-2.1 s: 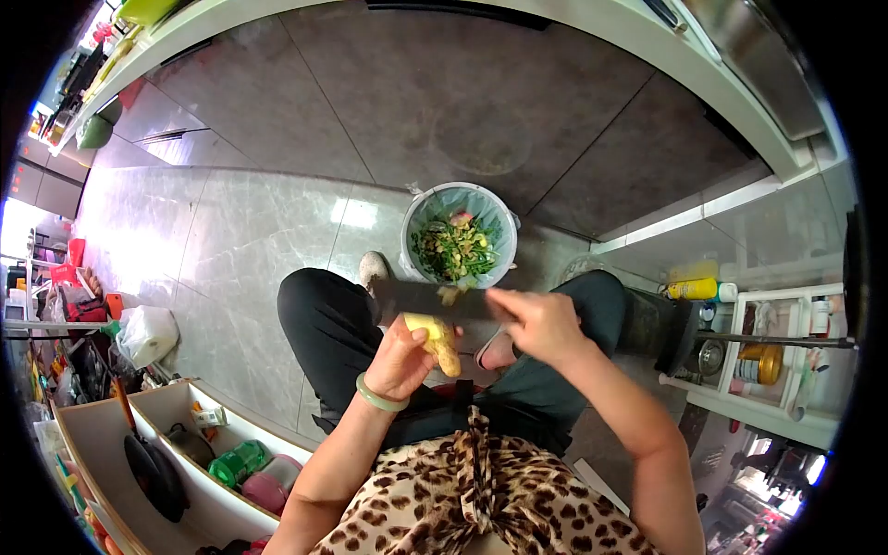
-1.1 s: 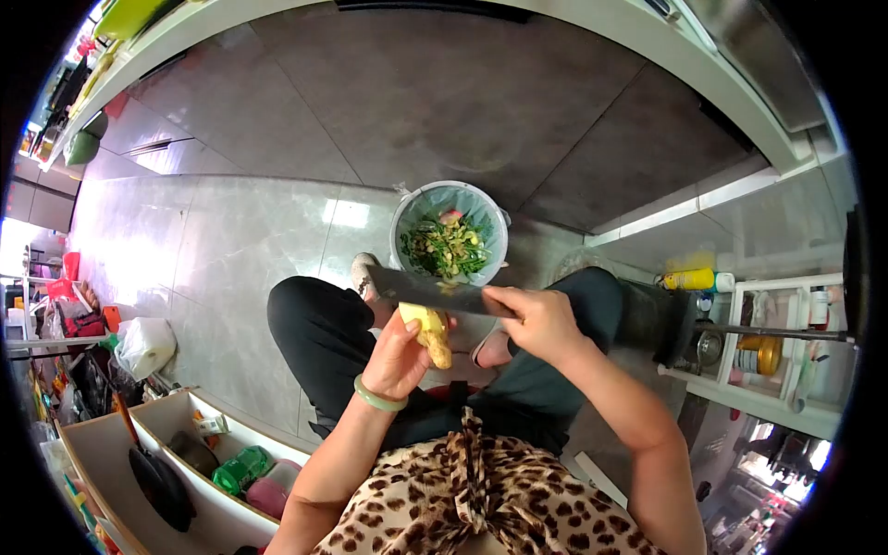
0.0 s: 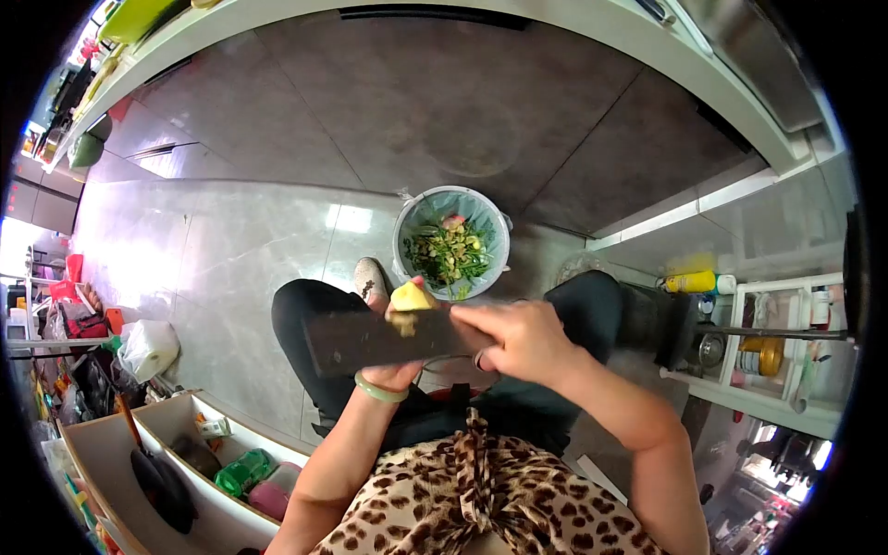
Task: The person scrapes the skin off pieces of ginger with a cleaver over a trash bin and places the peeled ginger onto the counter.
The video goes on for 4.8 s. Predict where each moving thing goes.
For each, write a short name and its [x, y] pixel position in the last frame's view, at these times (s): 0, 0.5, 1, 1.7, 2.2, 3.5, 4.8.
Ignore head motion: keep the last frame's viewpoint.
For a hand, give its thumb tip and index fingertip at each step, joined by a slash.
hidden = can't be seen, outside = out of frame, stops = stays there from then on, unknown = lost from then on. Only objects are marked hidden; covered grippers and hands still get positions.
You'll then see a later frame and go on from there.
steel cleaver: [388, 339] [397, 358] [388, 371] [397, 370] [404, 361] [381, 365] [395, 357]
left hand: [389, 290]/[407, 258] [391, 290]/[407, 264] [401, 282]/[419, 268] [404, 286]/[418, 268] [399, 293]/[417, 274] [393, 278]/[412, 259] [391, 288]/[420, 274]
right hand: [467, 317]/[446, 289] [473, 321]/[453, 294] [461, 327]/[441, 301] [466, 326]/[448, 300] [475, 325]/[457, 295] [462, 342]/[437, 305] [471, 325]/[445, 295]

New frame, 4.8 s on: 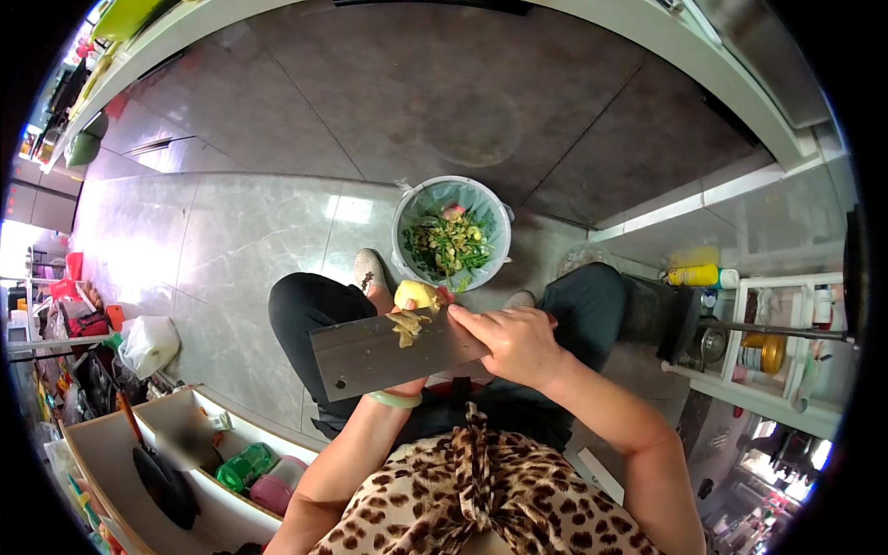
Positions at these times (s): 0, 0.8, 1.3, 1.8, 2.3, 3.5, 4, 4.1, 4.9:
piece of ginger: [416, 297] [417, 296] [430, 295] [423, 328] [424, 298] [407, 288] [414, 287] [414, 305] [426, 315]
steel cleaver: [394, 351] [395, 351] [390, 350] [441, 279] [386, 345] [402, 330] [437, 312] [447, 283] [443, 280]
left hand: [390, 281]/[420, 267] [371, 288]/[400, 273] [381, 284]/[419, 268] [402, 308]/[419, 279] [387, 298]/[409, 272] [357, 270]/[401, 263] [362, 274]/[404, 269] [380, 272]/[398, 263] [392, 284]/[413, 272]
right hand: [472, 319]/[445, 288] [467, 312]/[449, 286] [463, 316]/[444, 290] [497, 285]/[480, 261] [464, 313]/[443, 285] [472, 306]/[451, 276] [488, 302]/[468, 272] [494, 286]/[481, 265] [483, 284]/[469, 263]

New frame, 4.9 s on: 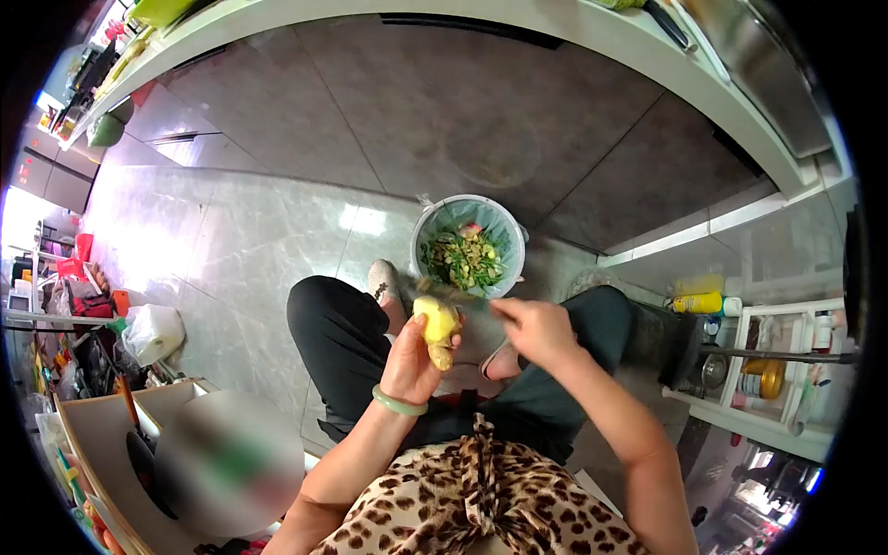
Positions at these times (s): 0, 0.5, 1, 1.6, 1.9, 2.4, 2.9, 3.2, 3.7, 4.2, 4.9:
piece of ginger: [437, 326] [430, 303] [426, 299] [432, 332] [431, 306] [414, 310] [442, 313] [454, 334] [452, 298] [445, 301] [429, 292]
steel cleaver: [455, 294] [400, 349] [391, 336] [433, 292] [392, 354] [419, 256] [464, 236] [449, 240] [403, 374] [409, 363] [399, 352]
left hand: [406, 294]/[427, 284] [386, 296]/[413, 284] [395, 289]/[417, 271] [420, 312]/[429, 280] [391, 288]/[419, 278] [383, 276]/[408, 263] [425, 298]/[416, 270] [430, 312]/[438, 294] [407, 279]/[446, 269] [389, 291]/[431, 280] [379, 286]/[411, 275]
right hand: [493, 300]/[481, 278] [480, 337]/[454, 295] [471, 320]/[448, 288] [493, 296]/[479, 274] [475, 334]/[448, 295] [472, 278]/[466, 255] [465, 277]/[462, 270] [467, 277]/[460, 270] [493, 342]/[467, 301] [483, 332]/[457, 300] [478, 330]/[447, 293]

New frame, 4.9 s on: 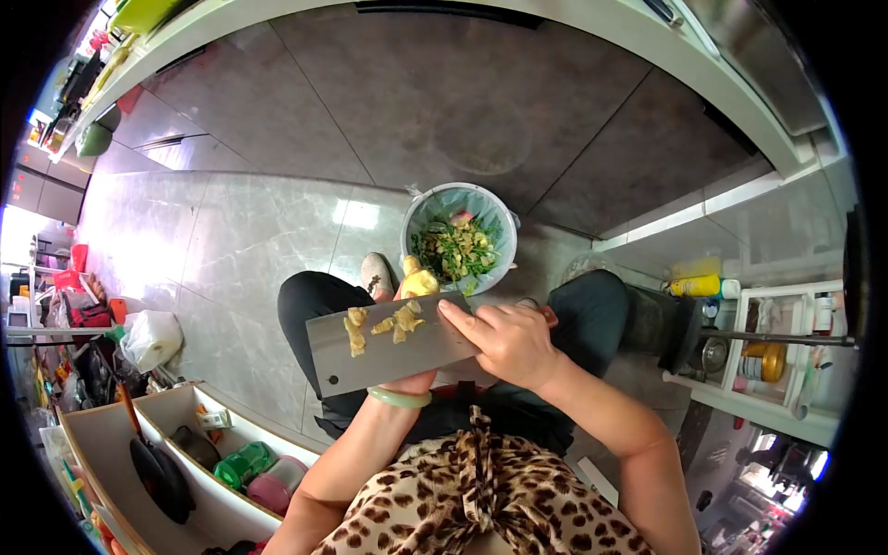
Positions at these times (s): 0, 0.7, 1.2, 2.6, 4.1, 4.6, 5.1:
left hand: [367, 277]/[399, 265] [379, 273]/[404, 257] [375, 274]/[404, 258] [386, 276]/[414, 269] [390, 280]/[412, 267] [384, 282]/[407, 268] [369, 270]/[424, 266]

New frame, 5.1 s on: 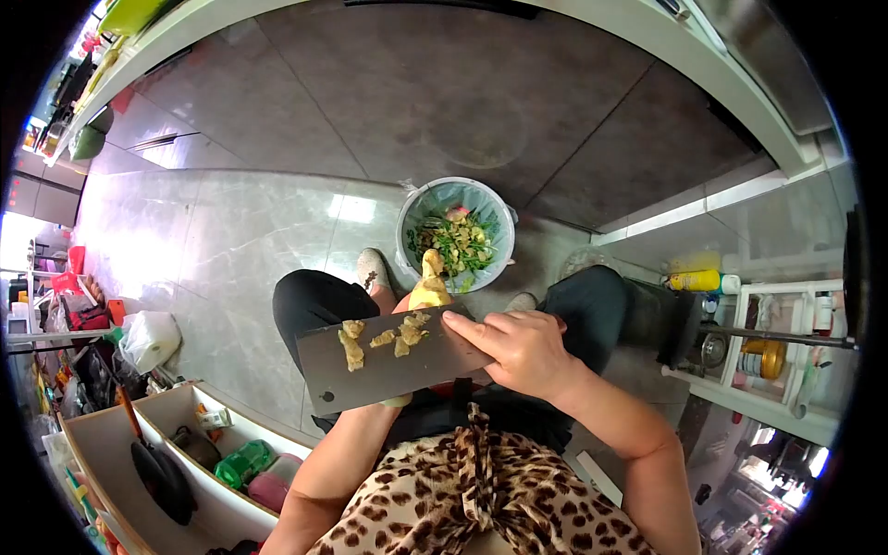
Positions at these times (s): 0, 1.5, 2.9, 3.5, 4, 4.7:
piece of ginger: [429, 287] [438, 286] [444, 280] [449, 279] [453, 279] [450, 286]
steel cleaver: [387, 359] [409, 339] [405, 329] [425, 316] [425, 312] [436, 319]
left hand: [366, 268]/[422, 263] [431, 295]/[423, 254] [435, 288]/[428, 250] [439, 296]/[428, 264] [441, 301]/[433, 266] [443, 304]/[434, 275]
right hand: [471, 330]/[438, 294] [479, 321]/[455, 288] [476, 328]/[453, 278] [492, 303]/[473, 271] [489, 300]/[471, 274] [494, 311]/[476, 276]

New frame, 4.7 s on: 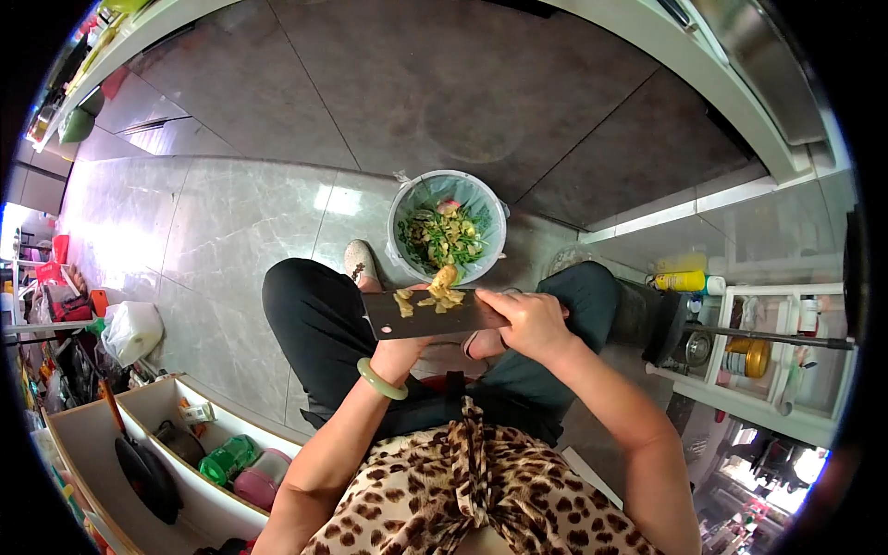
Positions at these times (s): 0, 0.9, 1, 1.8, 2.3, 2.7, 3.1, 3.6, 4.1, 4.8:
piece of ginger: [443, 279] [384, 280] [374, 275] [413, 303] [420, 274] [414, 257] [415, 285] [415, 278] [417, 275] [410, 282]
steel cleaver: [427, 312] [447, 233] [414, 241] [429, 266] [398, 319] [402, 288] [435, 253] [385, 331] [404, 318] [417, 321]
left hand: [435, 297]/[426, 267] [379, 265]/[375, 236] [362, 256]/[360, 230] [403, 285]/[404, 261] [387, 264]/[408, 248] [390, 256]/[402, 238] [403, 266]/[404, 244] [374, 258]/[403, 242] [362, 260]/[402, 243] [380, 270]/[405, 254]
right hand: [485, 304]/[469, 269] [489, 260]/[481, 241] [473, 262]/[462, 236] [481, 275]/[468, 247] [472, 292]/[449, 261] [473, 275]/[454, 245] [490, 256]/[477, 233] [465, 295]/[442, 268] [484, 293]/[464, 264] [493, 293]/[467, 265]

